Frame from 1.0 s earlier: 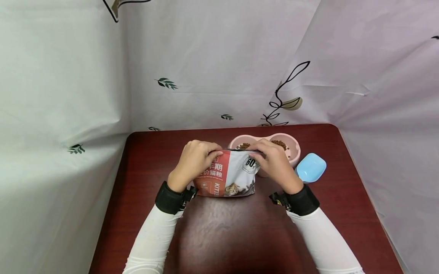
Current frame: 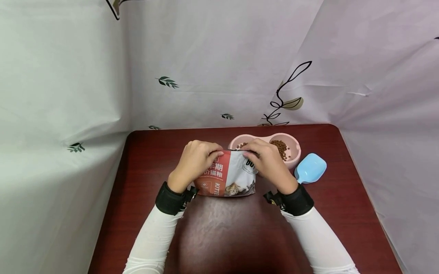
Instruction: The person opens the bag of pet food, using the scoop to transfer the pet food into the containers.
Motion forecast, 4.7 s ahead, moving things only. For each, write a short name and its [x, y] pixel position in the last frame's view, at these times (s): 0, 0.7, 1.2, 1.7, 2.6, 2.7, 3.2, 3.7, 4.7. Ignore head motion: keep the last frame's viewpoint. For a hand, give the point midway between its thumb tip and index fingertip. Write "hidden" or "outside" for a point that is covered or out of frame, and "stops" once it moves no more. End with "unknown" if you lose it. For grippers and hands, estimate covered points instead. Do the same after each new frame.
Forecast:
red and white pet food bag: [227, 174] [227, 174] [228, 174] [228, 175] [229, 177] [229, 177] [226, 181] [227, 184] [211, 176]
left hand: [224, 152] [224, 153] [231, 152] [230, 152] [229, 156] [227, 156] [213, 161] [213, 178] [195, 168]
right hand: [243, 151] [238, 153] [238, 152] [235, 153] [244, 157] [244, 157] [249, 166] [253, 178] [236, 177]

